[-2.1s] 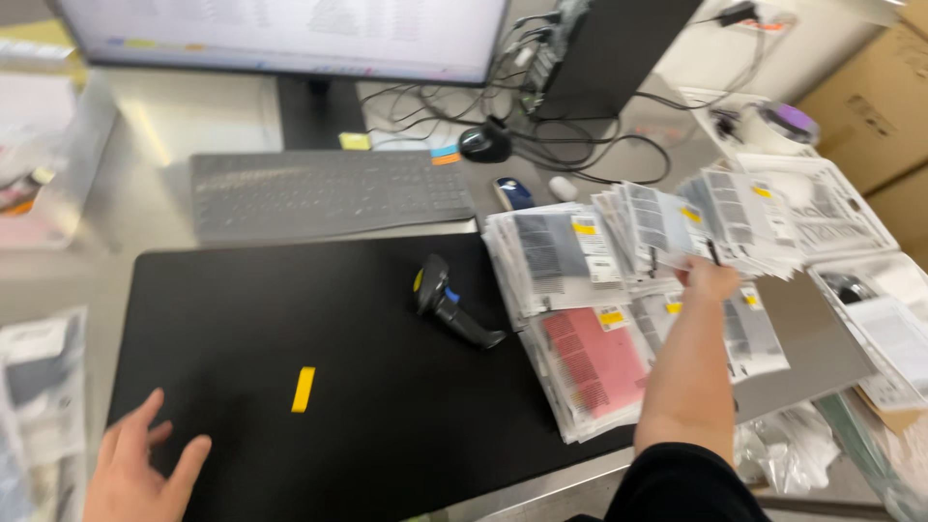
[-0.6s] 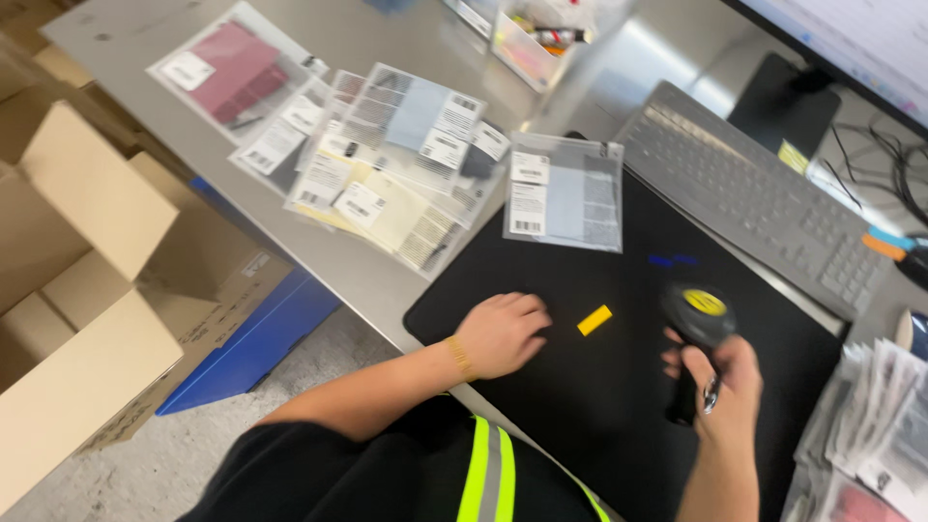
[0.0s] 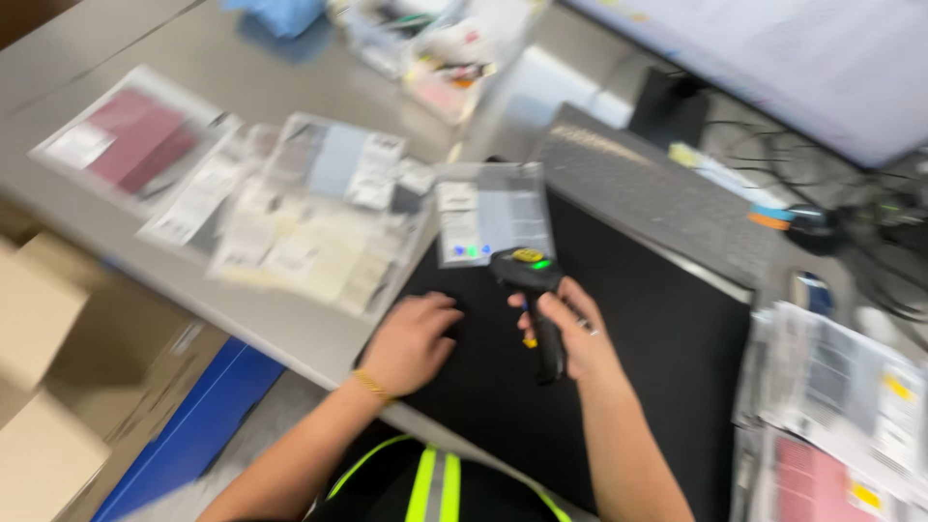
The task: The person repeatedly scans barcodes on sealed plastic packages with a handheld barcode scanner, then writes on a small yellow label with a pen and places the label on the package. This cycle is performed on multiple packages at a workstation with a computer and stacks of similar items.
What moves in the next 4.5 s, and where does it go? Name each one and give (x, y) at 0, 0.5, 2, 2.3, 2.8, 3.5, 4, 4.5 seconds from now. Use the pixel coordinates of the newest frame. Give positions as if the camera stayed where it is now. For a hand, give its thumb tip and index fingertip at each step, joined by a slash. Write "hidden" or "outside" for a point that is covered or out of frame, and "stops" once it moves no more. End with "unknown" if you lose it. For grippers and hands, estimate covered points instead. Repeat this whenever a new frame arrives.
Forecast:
black handheld barcode scanner: (535, 294) (649, 341) (666, 316) stops
black pen: (583, 322) (696, 376) (596, 344) (590, 347) (596, 343) (600, 344) stops
plastic package with light blue item: (493, 213) (469, 212) (519, 243) stops
small yellow label: (529, 341) (529, 341) (537, 323) stops
left hand: (446, 343)/(454, 316) (471, 312)/(468, 265) (511, 377)/(530, 336) stops
right hand: (543, 297)/(539, 292) (663, 342)/(650, 333) (546, 332)/(550, 335) (543, 331)/(550, 337) (548, 328)/(554, 334) (554, 328)/(559, 334) (559, 326)/(564, 333) (574, 321)/(571, 318)

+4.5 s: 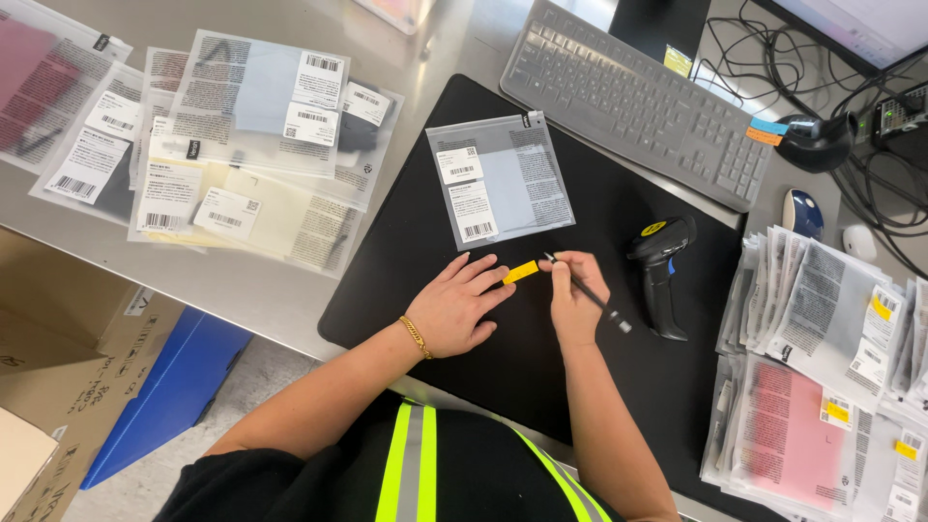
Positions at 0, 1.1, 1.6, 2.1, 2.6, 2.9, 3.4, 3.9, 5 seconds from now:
black handheld barcode scanner: (658, 267) (658, 267) (658, 267) (658, 267) (658, 267) (658, 267) (658, 267) (664, 267) (562, 241)
black pen: (589, 293) (549, 229) (536, 214) (575, 197) (678, 316) (727, 362) (820, 352) (678, 308) (612, 272)
plastic package with light blue item: (500, 180) (500, 180) (484, 176) (520, 159) (601, 223) (609, 334) (844, 308) stops
plastic package with light blue item: (260, 106) (260, 106) (260, 106) (260, 106) (260, 106) (260, 106) (260, 106) (240, 92) (472, 155)
small yellow label: (521, 271) (484, 212) (476, 219) (494, 206) (520, 239) (572, 293) (898, 294) stops
left hand: (490, 327)/(511, 287) (498, 304)/(515, 272) (490, 269)/(499, 222) (491, 256)/(474, 194) (537, 254)/(533, 234) (549, 306)/(554, 292) (520, 292)/(524, 251) (306, 166)/(295, 120) (392, 156)/(395, 169)
right hand: (559, 265)/(557, 262) (509, 208)/(527, 201) (527, 184)/(534, 190) (556, 171)/(587, 167) (659, 264)/(699, 281) (686, 327)/(724, 329) (801, 332)/(823, 346) (652, 297)/(688, 310) (575, 265)/(599, 255)

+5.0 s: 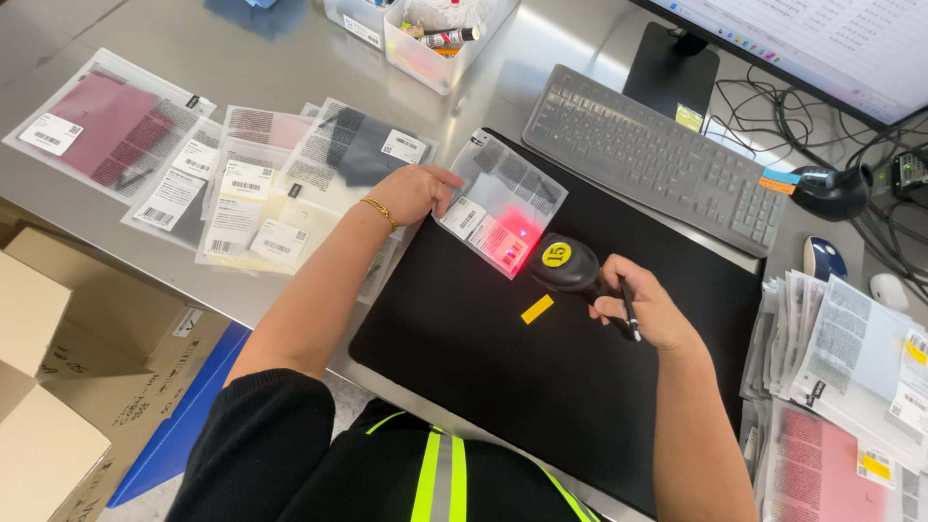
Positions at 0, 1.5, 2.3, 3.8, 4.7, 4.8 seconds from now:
black handheld barcode scanner: (580, 276) (697, 307) stops
black pen: (629, 309) (620, 321) stops
small yellow label: (536, 309) (558, 293) stops
left hand: (429, 203)/(431, 214) (529, 348)/(552, 311) (522, 343)/(547, 315) stops
right hand: (594, 302)/(617, 293) (577, 304)/(580, 306) (561, 307)/(566, 313) (572, 303)/(581, 307) stops

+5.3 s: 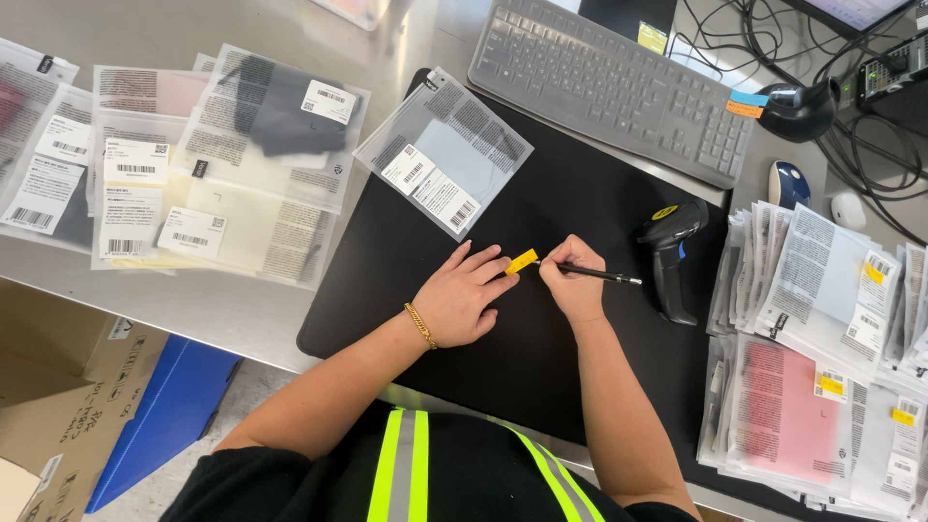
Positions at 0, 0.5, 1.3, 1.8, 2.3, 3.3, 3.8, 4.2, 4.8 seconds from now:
black pen: (594, 273) (583, 294) (570, 212) (524, 147) (563, 203) outside outside (855, 508) hidden
plastic package with light blue item: (444, 155) (444, 155) (444, 155) (434, 149) (463, 156) outside outside (888, 431) hidden
plastic package with dark gray item: (273, 128) (273, 128) (273, 128) (273, 128) (273, 128) (273, 128) (273, 128) (273, 128) (334, 111)
small yellow label: (521, 261) (518, 263) (473, 214) (430, 205) (439, 237) outside outside outside hidden
left hand: (491, 312)/(514, 278) (491, 311)/(513, 278) (496, 299)/(526, 266) (481, 258)/(472, 206) (431, 261)/(408, 221) (671, 494)/(671, 484) (774, 456)/(774, 408) (704, 425)/(703, 377) (367, 181)/(367, 138)
right hand: (547, 257)/(556, 264) (552, 253)/(543, 247) (512, 197)/(528, 189) (506, 124)/(515, 123) (525, 168)/(562, 164) outside outside (837, 464)/(828, 459) (753, 348)/(783, 368)

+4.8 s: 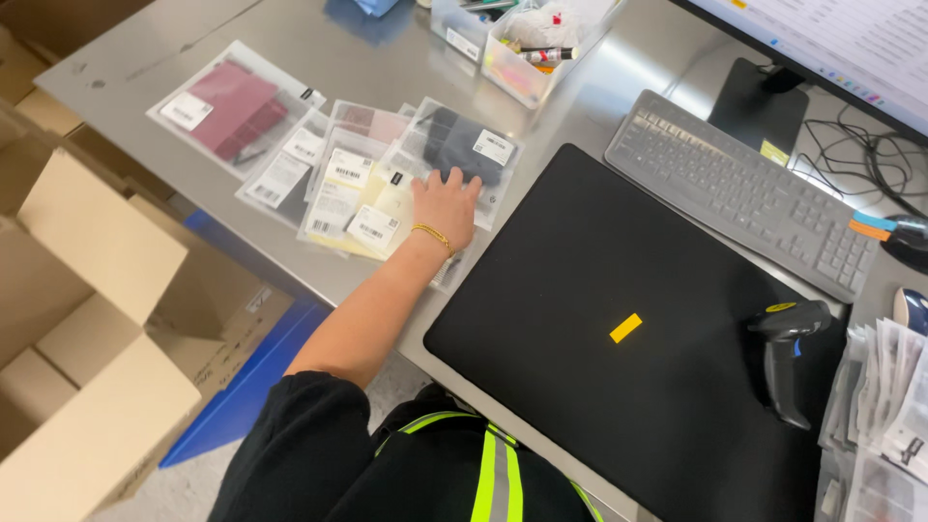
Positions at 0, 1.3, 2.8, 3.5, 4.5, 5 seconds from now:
black handheld barcode scanner: (783, 348) (650, 298) (748, 329) stops
black pen: hidden (653, 360) (676, 345) (671, 345) (681, 349) (682, 348)
plastic package with dark gray item: (452, 157) (549, 223) (559, 219) stops
left hand: (465, 211)/(474, 178) (541, 305)/(574, 283) (572, 354)/(606, 329) stops
right hand: (806, 454)/(839, 484) (637, 331)/(663, 334) (626, 320)/(631, 327) (622, 321)/(626, 330) (631, 325)/(636, 325) (633, 324)/(636, 330)

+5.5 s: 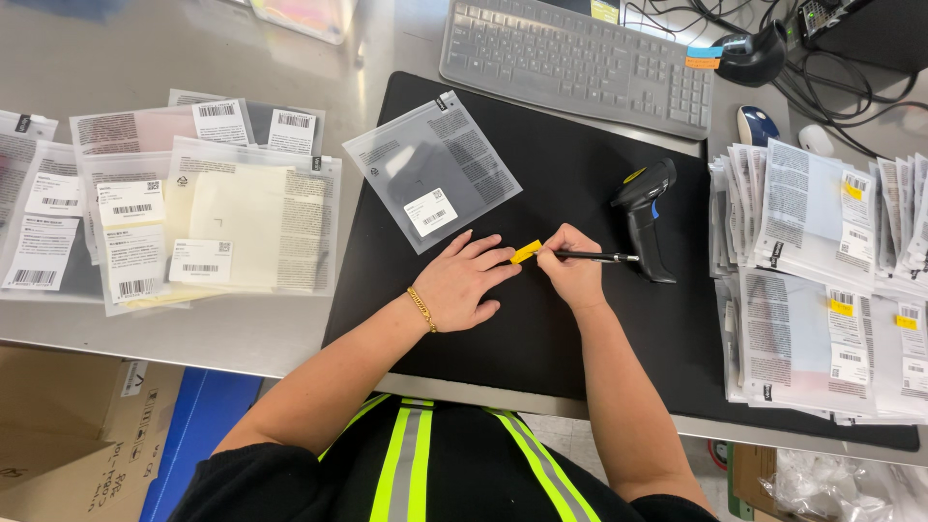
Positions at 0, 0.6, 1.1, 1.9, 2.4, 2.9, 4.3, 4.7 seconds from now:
black pen: (592, 255) (597, 254) (597, 281) (605, 253) (495, 192) (517, 163) outside hidden
plastic package with dark gray item: (432, 171) (432, 171) (432, 171) (432, 171) (420, 167) (466, 165) outside hidden
small yellow label: (526, 251) (527, 251) (528, 251) (519, 231) (435, 207) (453, 205) outside hidden
left hand: (494, 307)/(517, 268) (494, 307)/(517, 269) (495, 308)/(516, 270) (501, 292)/(530, 252) (461, 251)/(448, 208) (454, 252)/(428, 195) (726, 388)/(711, 351) (639, 359)/(624, 317)
right hand: (543, 249)/(549, 255) (550, 247)/(555, 253) (569, 241)/(555, 235) (533, 228)/(561, 220) (467, 169)/(481, 168) (493, 160)/(522, 142) outside (833, 334)/(837, 333)

